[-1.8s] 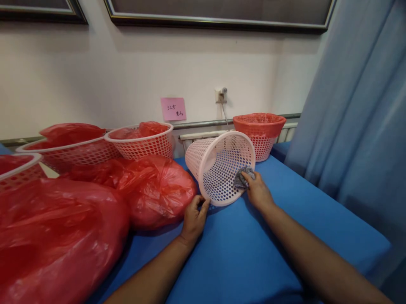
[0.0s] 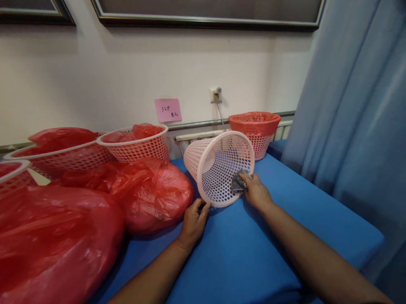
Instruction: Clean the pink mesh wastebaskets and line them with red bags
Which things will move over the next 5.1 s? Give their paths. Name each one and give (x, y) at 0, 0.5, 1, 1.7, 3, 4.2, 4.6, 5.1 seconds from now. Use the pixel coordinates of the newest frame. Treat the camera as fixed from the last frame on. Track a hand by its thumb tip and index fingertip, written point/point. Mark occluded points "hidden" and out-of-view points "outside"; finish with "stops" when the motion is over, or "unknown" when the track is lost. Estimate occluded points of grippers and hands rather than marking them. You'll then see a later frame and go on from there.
gray cleaning cloth: (240, 182) (245, 175) (234, 193) (233, 189) (231, 193) (228, 199) (244, 178) (246, 174)
left hand: (210, 204)/(211, 205) (208, 203)/(208, 207) (213, 207)/(214, 206) (212, 206)/(214, 207) (215, 208)/(217, 206) (216, 210)/(218, 206) (207, 202)/(206, 206) (212, 205)/(213, 203)
right hand: (246, 191)/(239, 176) (252, 186)/(244, 170) (242, 197)/(233, 181) (241, 194)/(234, 178) (237, 199)/(230, 182) (230, 209)/(222, 191) (251, 186)/(243, 171) (253, 185)/(244, 170)

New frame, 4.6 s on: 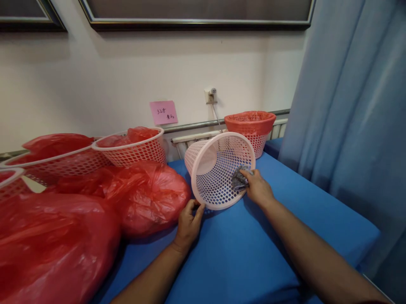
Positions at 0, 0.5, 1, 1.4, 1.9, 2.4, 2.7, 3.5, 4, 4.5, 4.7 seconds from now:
gray cleaning cloth: (240, 178) (243, 174) (240, 180) (226, 197) (232, 189) (230, 193) (227, 192) (232, 190) (245, 174) (244, 174) (227, 195)
left hand: (204, 203)/(203, 208) (209, 207)/(210, 204) (203, 203)/(204, 206) (211, 208)/(212, 204) (205, 203)/(204, 206) (203, 201)/(202, 201) (209, 205)/(209, 201) (203, 201)/(202, 203) (207, 204)/(207, 204) (200, 201)/(200, 204) (205, 203)/(205, 202)
right hand: (248, 186)/(240, 171) (249, 185)/(240, 170) (247, 188)/(238, 174) (230, 204)/(222, 191) (237, 197)/(231, 183) (235, 198)/(229, 186) (234, 198)/(228, 182) (238, 196)/(233, 182) (249, 185)/(243, 170) (248, 186)/(243, 171) (232, 200)/(227, 187)

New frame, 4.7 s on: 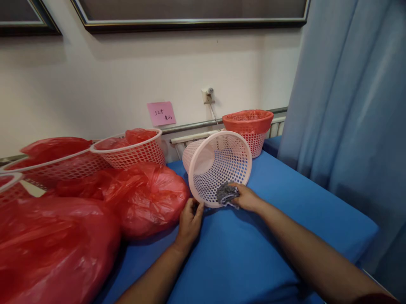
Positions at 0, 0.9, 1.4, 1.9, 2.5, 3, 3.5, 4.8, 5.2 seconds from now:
gray cleaning cloth: (226, 194) (245, 172) (233, 181) (232, 185) (224, 197) (227, 199) (230, 192) (191, 168) (259, 156)
left hand: (204, 203)/(204, 202) (199, 202)/(201, 208) (209, 206)/(209, 203) (198, 202)/(198, 206) (213, 209)/(215, 205) (203, 203)/(203, 207) (210, 204)/(209, 202) (205, 205)/(204, 201) (205, 206)/(204, 206)
right hand: (232, 199)/(226, 187) (251, 182)/(247, 167) (240, 189)/(234, 173) (238, 193)/(231, 179) (230, 203)/(222, 190) (232, 205)/(224, 194) (235, 198)/(230, 189) (203, 176)/(189, 158) (255, 160)/(253, 156)

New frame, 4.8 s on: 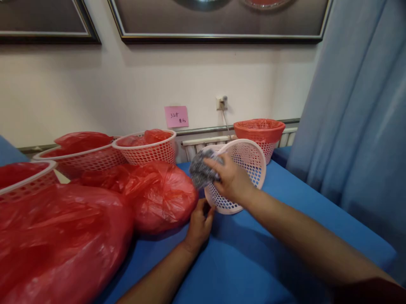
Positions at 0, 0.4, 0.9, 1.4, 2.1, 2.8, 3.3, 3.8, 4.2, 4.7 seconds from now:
pink mesh wastebasket: (231, 175) (228, 175) (220, 171) stops
gray cleaning cloth: (206, 169) (270, 164) (233, 199) (213, 208) (261, 178) (209, 210) (245, 192) (250, 152) (208, 176) (246, 187)
right hand: (215, 178)/(204, 160) (265, 167)/(263, 163) (236, 202)/(233, 190) (228, 213)/(210, 206) (256, 177)/(256, 176) (221, 213)/(206, 210) (251, 198)/(245, 192) (247, 157)/(247, 150) (220, 182)/(206, 176) (253, 191)/(246, 186)

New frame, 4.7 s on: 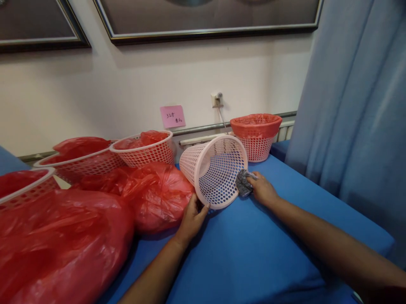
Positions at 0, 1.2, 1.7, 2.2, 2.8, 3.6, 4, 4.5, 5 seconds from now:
gray cleaning cloth: (244, 183) hidden hidden (192, 206) (250, 184) (209, 182) (248, 143) (233, 209) (207, 169)
left hand: (210, 204)/(207, 194) (210, 207)/(206, 194) (209, 205)/(206, 193) (205, 209)/(201, 200) (201, 202)/(197, 199) (195, 202)/(206, 204) (209, 207)/(207, 205) (206, 204)/(205, 200) (200, 202)/(203, 199)

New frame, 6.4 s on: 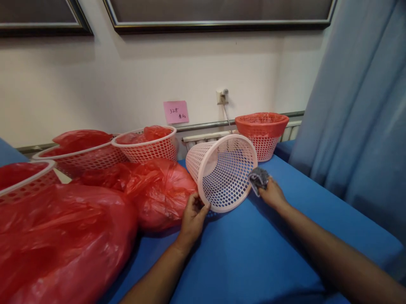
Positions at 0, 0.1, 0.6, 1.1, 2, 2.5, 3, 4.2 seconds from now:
pink mesh wastebasket: (223, 172) (220, 169) (219, 168) (222, 169) (222, 168) (219, 161) (215, 164) (219, 165)
gray cleaning cloth: (258, 180) (252, 191) (230, 170) (230, 220) (251, 219) (243, 207) (241, 213) (242, 214)
left hand: (211, 203)/(206, 198) (211, 201)/(205, 197) (200, 196)/(209, 194) (203, 200)/(207, 196) (213, 196)/(205, 193) (195, 149)/(190, 152) (188, 152)/(185, 147) unknown
right hand: (258, 187)/(259, 178) (255, 196)/(254, 186) (235, 183)/(233, 162) (239, 220)/(229, 219) (262, 226)/(248, 220) (248, 212)/(241, 194) (246, 198)/(242, 190) (250, 195)/(247, 191)

